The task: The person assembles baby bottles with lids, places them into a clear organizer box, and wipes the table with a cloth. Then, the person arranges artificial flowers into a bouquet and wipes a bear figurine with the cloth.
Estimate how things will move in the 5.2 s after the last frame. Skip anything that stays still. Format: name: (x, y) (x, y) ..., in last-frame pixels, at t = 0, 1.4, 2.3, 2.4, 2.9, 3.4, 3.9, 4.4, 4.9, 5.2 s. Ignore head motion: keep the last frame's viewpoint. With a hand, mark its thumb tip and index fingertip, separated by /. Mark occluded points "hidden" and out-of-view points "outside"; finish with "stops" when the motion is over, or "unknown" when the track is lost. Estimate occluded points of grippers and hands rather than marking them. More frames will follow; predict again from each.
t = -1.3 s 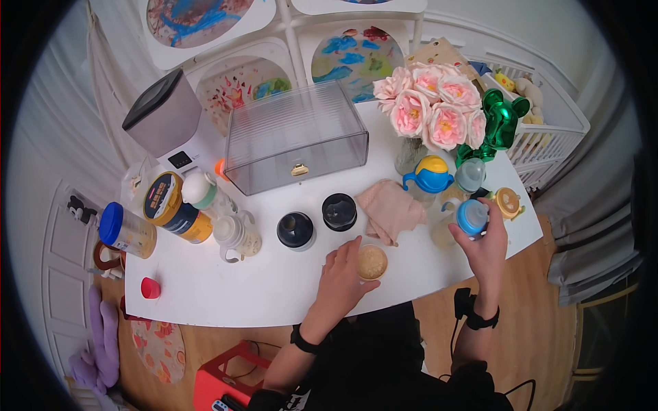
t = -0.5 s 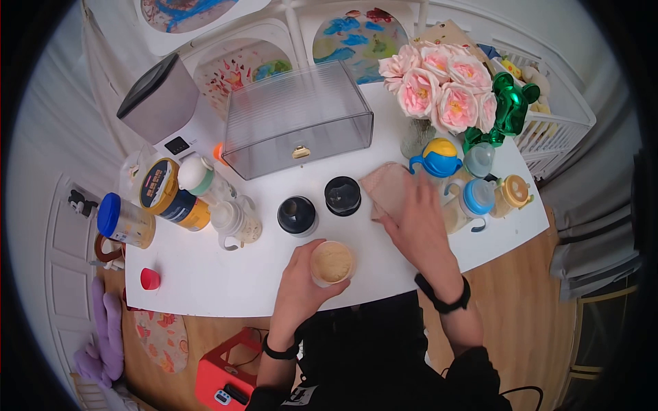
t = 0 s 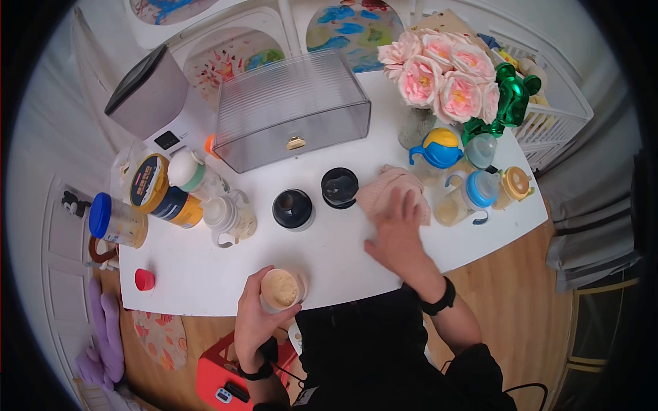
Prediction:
small clear cup of beige powder: (282, 289) (310, 286) (340, 257) (341, 256) (341, 256) (341, 256) (341, 256) (300, 273) (212, 315) (201, 326)
pink cloth: (392, 195) (460, 257) (439, 265) (432, 261) (439, 267) (381, 282) (449, 266) (400, 221) (260, 295) (328, 249)
left hand: (298, 307)/(272, 270) (325, 310)/(310, 262) (352, 276)/(324, 237) (357, 288)/(338, 247) (395, 324)/(407, 291) (355, 321)/(357, 304) (337, 288)/(304, 246) (313, 284)/(278, 249) (231, 317)/(186, 302) (217, 323)/(173, 313)
right hand: (377, 228)/(384, 218) (467, 276)/(456, 253) (456, 281)/(440, 262) (440, 280)/(424, 260) (454, 282)/(441, 268) (391, 305)/(370, 297) (462, 290)/(454, 269) (403, 248)/(399, 213) (275, 312)/(256, 293) (345, 275)/(328, 245)

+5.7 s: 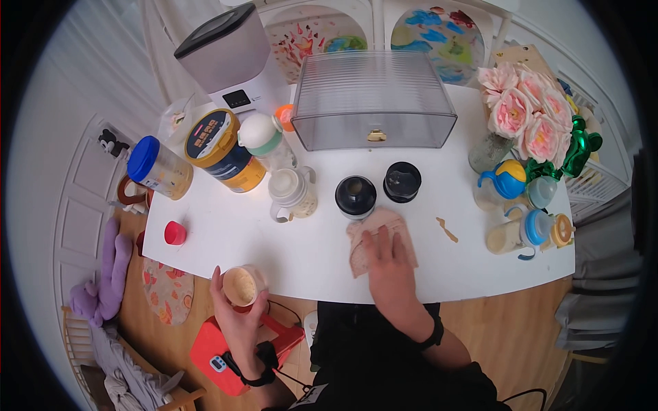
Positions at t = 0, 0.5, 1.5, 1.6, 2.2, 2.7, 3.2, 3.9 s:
small clear cup of beige powder: (242, 286) (215, 302) (390, 254) (391, 252) (393, 251) (397, 252) (394, 258) (393, 259)
pink cloth: (379, 240) (275, 281) (476, 252) (474, 252) (470, 248) (487, 255) (476, 249) (480, 249)
left hand: (265, 292)/(217, 269) (239, 307)/(189, 288) (408, 271)/(392, 223) (408, 270)/(393, 222) (364, 309)/(356, 263) (403, 275)/(395, 228) (406, 280)/(391, 238) (394, 283)/(388, 235)
right hand: (375, 262)/(370, 234) (270, 311)/(258, 292) (468, 275)/(473, 267) (465, 275)/(469, 266) (456, 278)/(464, 255) (500, 275)/(504, 267) (480, 271)/(484, 263) (501, 179)/(510, 164)

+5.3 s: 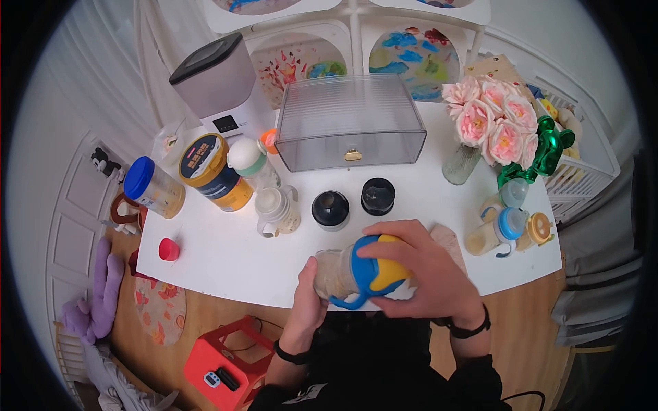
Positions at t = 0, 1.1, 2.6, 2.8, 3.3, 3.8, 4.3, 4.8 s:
blue and yellow sippy cup lid with handles: (378, 265) (396, 241) (454, 244) (455, 245) (457, 245) (465, 242) (471, 244) (478, 241)
clear sippy cup body: (335, 274) (333, 273) (340, 268) (345, 267) (333, 261) (340, 216) (365, 189) (378, 181)
left hand: (303, 258)/(337, 257) (295, 255)/(324, 261) (362, 281)/(325, 242) (365, 283)/(330, 242) (313, 256)/(316, 242) (306, 212)/(331, 208) (381, 202)/(345, 171) (388, 200)/(386, 154)
right hand: (375, 297)/(364, 254) (378, 280)/(380, 208) (431, 275)/(452, 213) (432, 276)/(453, 214) (433, 275)/(456, 214) (442, 273)/(465, 214) (449, 274)/(471, 218) (455, 269)/(480, 214)

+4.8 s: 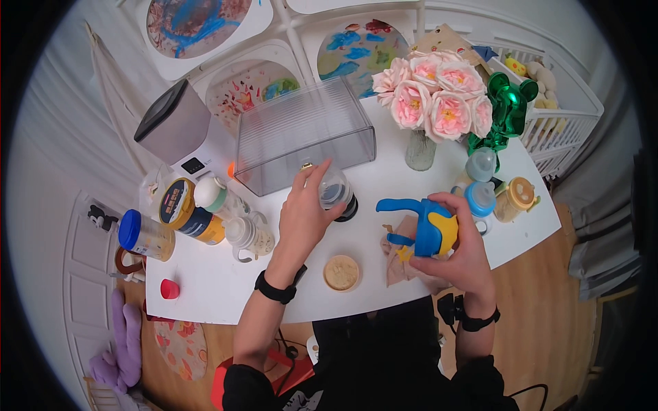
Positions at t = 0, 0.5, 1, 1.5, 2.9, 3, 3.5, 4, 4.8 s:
blue and yellow sippy cup lid with handles: (435, 229) (409, 198) (340, 172) (343, 154) (322, 183) (332, 192) (352, 227) (343, 247) (360, 246)
clear sippy cup body: (331, 189) (305, 205) (251, 252) (282, 247) (320, 239) (323, 238) (314, 255) (301, 258) (314, 274)
left hand: (341, 205)/(327, 162) (300, 220)/(267, 191) (218, 270)/(236, 250) (246, 257)/(274, 245) (285, 240)/(323, 231) (288, 238)/(329, 230) (280, 247)/(318, 239) (262, 253)/(303, 247) (284, 281)/(293, 251)
right hand: (411, 264)/(431, 200) (388, 232)/(408, 170) (334, 199)/(344, 153) (330, 192)/(340, 126) (324, 234)/(302, 150) (336, 239)/(313, 163) (364, 264)/(337, 195) (350, 288)/(332, 223) (350, 288)/(354, 210)

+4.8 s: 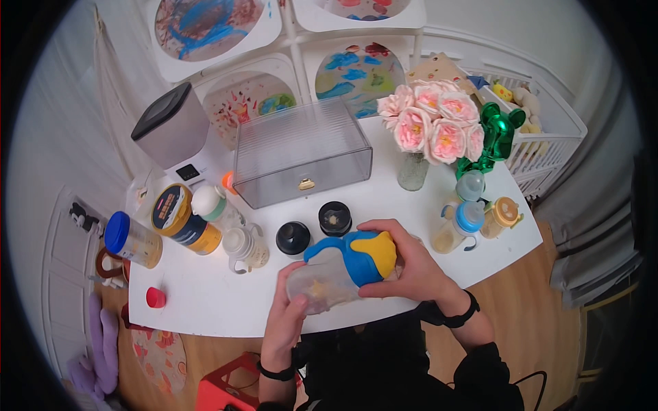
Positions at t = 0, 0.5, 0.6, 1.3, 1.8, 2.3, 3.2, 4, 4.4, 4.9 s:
blue and yellow sippy cup lid with handles: (369, 257) (375, 280) (379, 277) (388, 299) (397, 268) (377, 276) (358, 259) (368, 263) (369, 277) (363, 286)
clear sippy cup body: (320, 285) (323, 286) (326, 286) (337, 301) (340, 292) (339, 295) (307, 288) (319, 287) (315, 299) (309, 303)
left hand: (293, 291)/(296, 262) (299, 284)/(314, 267) (304, 288)/(317, 267) (312, 294)/(329, 282) (347, 324)/(327, 282) (307, 282)/(323, 272) (311, 313)/(261, 257) (334, 319)/(313, 282) (319, 328)/(288, 273) (294, 305)/(295, 275)
right hand: (360, 295)/(363, 223) (372, 315)/(356, 255) (375, 314)/(360, 255) (387, 327)/(367, 301) (379, 300)/(386, 253) (378, 315)/(357, 249) (346, 276)/(349, 244) (350, 294)/(352, 243) (354, 320)/(353, 250) (342, 328)/(343, 261)

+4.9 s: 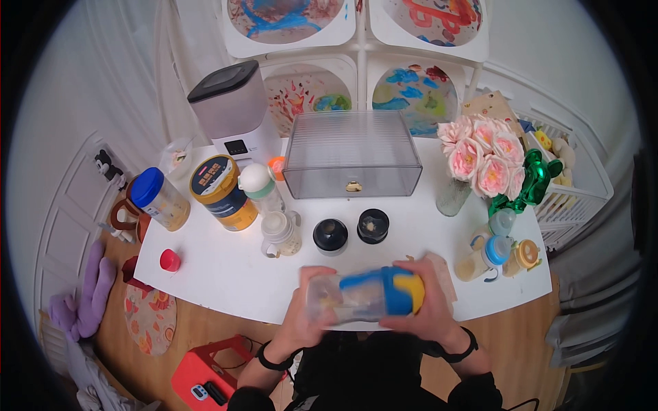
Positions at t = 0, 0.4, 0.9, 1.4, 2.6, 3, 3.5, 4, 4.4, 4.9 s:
pink cloth: (439, 274) (439, 274) (439, 274) (439, 274) (439, 274) (439, 274) (439, 274) (439, 274) (439, 274) (420, 276)
blue and yellow sippy cup lid with handles: (401, 291) (402, 288) (416, 277) (414, 273) (405, 306) (397, 272) (410, 305) (382, 310) (265, 278) (233, 234)
clear sippy cup body: (345, 298) (348, 300) (361, 288) (363, 289) (356, 301) (345, 283) (357, 303) (339, 305) (271, 299) (245, 252)
left hand: (331, 297)/(334, 269) (348, 323)/(331, 279) (348, 314)/(329, 259) (358, 321)/(355, 273) (341, 290)/(362, 292) (330, 278)/(340, 263) (343, 300)/(353, 276) (343, 347)/(336, 317) (247, 302)/(253, 304) (223, 254)/(230, 259)
right hand: (370, 327)/(389, 263) (373, 319)/(394, 265) (393, 302)/(406, 255) (389, 301)/(402, 253) (389, 337)/(390, 286) (402, 329)/(411, 264) (393, 333)/(403, 278) (368, 337)/(380, 282) (379, 325)/(385, 268) (421, 304)/(419, 274)

